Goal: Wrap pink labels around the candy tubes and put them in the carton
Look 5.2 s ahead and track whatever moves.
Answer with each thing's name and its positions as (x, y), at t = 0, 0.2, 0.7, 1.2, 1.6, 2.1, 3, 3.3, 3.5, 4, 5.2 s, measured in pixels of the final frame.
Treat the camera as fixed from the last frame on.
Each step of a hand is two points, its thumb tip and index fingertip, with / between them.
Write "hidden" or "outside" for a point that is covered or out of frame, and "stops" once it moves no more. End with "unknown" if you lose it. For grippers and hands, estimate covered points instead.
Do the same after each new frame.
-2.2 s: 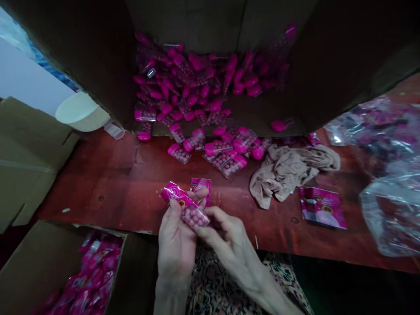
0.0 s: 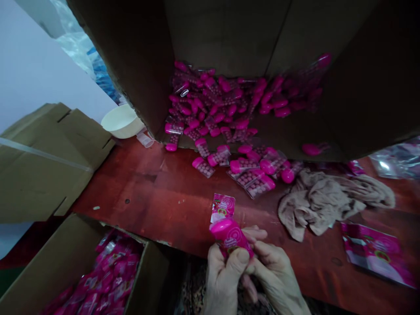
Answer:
clear candy tube with pink cap: (233, 242) (226, 235) (148, 230) hidden hidden hidden hidden hidden hidden hidden hidden
pink printed label sleeve: (232, 240) (225, 233) (145, 229) hidden hidden hidden hidden hidden hidden hidden hidden
pink printed label sleeve: (223, 209) (223, 209) (223, 209) (223, 209) (223, 209) (223, 209) (222, 209) (222, 211) (226, 220) (225, 212) (210, 209)
left hand: (242, 246)/(249, 239) (226, 234)/(241, 233) (138, 223)/(147, 219) (140, 242)/(158, 231) (312, 227)/(321, 210) (270, 224)/(272, 210) (218, 211)/(219, 209) (225, 212)/(221, 205) (231, 220)/(226, 217) (225, 216)/(221, 206) (205, 199)/(201, 201)
right hand: (236, 255)/(228, 258) (230, 249)/(223, 257) (251, 242)/(244, 260) (304, 219)/(299, 206) (325, 226)/(311, 215) (319, 224)/(316, 208) (233, 219)/(222, 215) (229, 223)/(233, 205) (234, 224)/(229, 234) (239, 222)/(232, 230) (241, 191)/(239, 185)

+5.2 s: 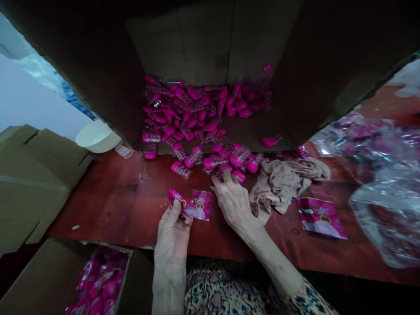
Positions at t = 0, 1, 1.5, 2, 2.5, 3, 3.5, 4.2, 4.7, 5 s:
pink printed label sleeve: (185, 206) (181, 201) (183, 202) (181, 202) (190, 199) (193, 199) (196, 200) (199, 200) (195, 200) (186, 196)
clear candy tube with pink cap: (223, 173) (227, 202) (207, 215) (207, 216) (208, 218) (210, 217) (213, 216) (214, 216) (211, 216) (201, 212)
clear candy tube with pink cap: (236, 178) (241, 189) stops
left hand: (179, 197)/(176, 200) (178, 199)/(176, 198) (180, 196)/(182, 196) (179, 196)/(181, 195) (190, 198)/(190, 197) (202, 207)/(190, 193) (207, 209)/(204, 203) (206, 208)/(203, 200) (203, 208)/(203, 203) (189, 206)/(193, 202)
right hand: (215, 186)/(213, 181) (227, 201)/(222, 190) (202, 217)/(201, 207) (202, 219)/(203, 207) (205, 226)/(200, 216) (207, 222)/(200, 216) (209, 221)/(205, 222) (207, 223)/(208, 203) (206, 224)/(208, 198) (209, 219)/(205, 226)

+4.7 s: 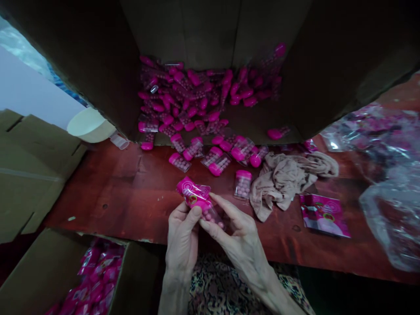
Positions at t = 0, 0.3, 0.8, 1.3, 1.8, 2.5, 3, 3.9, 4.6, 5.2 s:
pink printed label sleeve: (194, 195) (183, 191) (190, 196) (185, 196) (182, 204) (189, 215) (192, 210) (186, 198) (191, 199) (183, 194)
clear candy tube with pink cap: (210, 213) (199, 208) (207, 212) (201, 211) (198, 218) (206, 219) (210, 215) (204, 212) (206, 218) (194, 206)
left hand: (202, 204)/(202, 199) (186, 202)/(191, 197) (205, 207)/(206, 206) (190, 202)/(195, 206) (172, 202)/(168, 197) (180, 210)/(185, 213) (192, 218)/(191, 212) (193, 200)/(194, 199) (195, 207)/(197, 208) (197, 207)/(195, 204)
right hand: (204, 220)/(207, 194) (207, 215)/(203, 222) (213, 219)/(207, 226) (209, 214)/(204, 217) (206, 219)/(198, 202) (204, 218)/(201, 209) (209, 215)/(206, 206) (212, 212)/(205, 206) (211, 221)/(207, 218) (202, 216)/(198, 215)

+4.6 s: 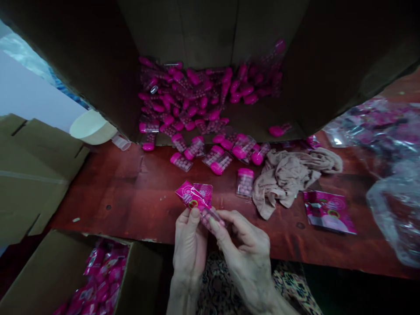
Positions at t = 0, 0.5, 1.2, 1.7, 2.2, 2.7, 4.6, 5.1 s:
pink printed label sleeve: (194, 199) (186, 194) (197, 203) (194, 209) (184, 212) (186, 211) hidden hidden
clear candy tube with pink cap: (209, 217) (197, 205) (215, 221) (205, 227) (198, 231) (198, 229) hidden hidden
left hand: (197, 206)/(200, 207) (200, 206)/(198, 203) (208, 217)/(217, 209) (202, 221)/(221, 219) (189, 219)/(205, 209) (188, 218)/(205, 209) (115, 252)/(143, 230) (192, 201)/(195, 196)
right hand: (214, 220)/(211, 217) (205, 215)/(201, 214) (231, 235)/(214, 226) (212, 236)/(199, 227) (210, 239)/(199, 235) (209, 234)/(197, 238) (262, 190)/(259, 195) (220, 198)/(218, 193)

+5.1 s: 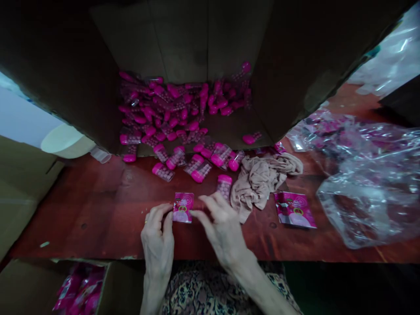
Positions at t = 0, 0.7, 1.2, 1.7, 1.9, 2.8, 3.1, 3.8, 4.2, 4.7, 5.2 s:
pink printed label sleeve: (183, 207) (178, 207) (176, 208) (174, 212) (166, 215) (160, 205) (162, 204) (171, 199) (169, 204) (172, 201) (174, 203)
clear candy tube with pink cap: (224, 186) (224, 186) (224, 186) (224, 186) (224, 186) (187, 223) (190, 221) (192, 220) (189, 222) stops
left hand: (172, 211)/(176, 206) (168, 209)/(174, 210) (179, 211)/(177, 209) (175, 213)/(172, 207) (165, 209)/(162, 205) (155, 199)/(160, 199) (157, 199)/(164, 199) (180, 204)/(177, 200) (178, 206)/(179, 197) (184, 209)/(181, 196) (184, 210)/(193, 204)
right hand: (198, 206)/(197, 201) (185, 212)/(181, 213) (182, 215)/(183, 228) (183, 220)/(175, 222) (209, 196)/(207, 189) (187, 234)/(188, 206) (187, 231)/(190, 206) (189, 229)/(188, 205) (191, 231)/(184, 208) (192, 229)/(187, 218) (187, 230)/(184, 217)

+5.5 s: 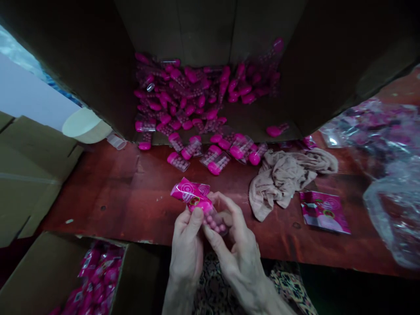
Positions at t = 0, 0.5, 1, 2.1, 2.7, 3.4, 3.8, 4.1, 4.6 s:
pink printed label sleeve: (191, 194) (189, 206) (188, 220) (194, 206) (200, 215) (118, 245) hidden hidden hidden
clear candy tube with pink cap: (213, 217) (209, 220) (208, 226) (209, 221) (209, 220) (124, 246) hidden hidden hidden
pink printed label sleeve: (203, 189) (203, 189) (203, 189) (203, 189) (203, 189) (203, 189) (203, 189) (195, 200) (185, 212)
left hand: (202, 204)/(210, 199) (177, 204)/(172, 192) (174, 216)/(191, 211) (204, 217)/(201, 212) (212, 225)/(209, 222) (161, 242)/(162, 232) unknown
right hand: (209, 226)/(213, 197) (215, 229)/(210, 201) (211, 233)/(200, 205) (206, 231)/(201, 217) (201, 238)/(203, 223) (229, 214)/(234, 203) (258, 186)/(255, 183) (198, 201)/(199, 199) (198, 212)/(191, 210)

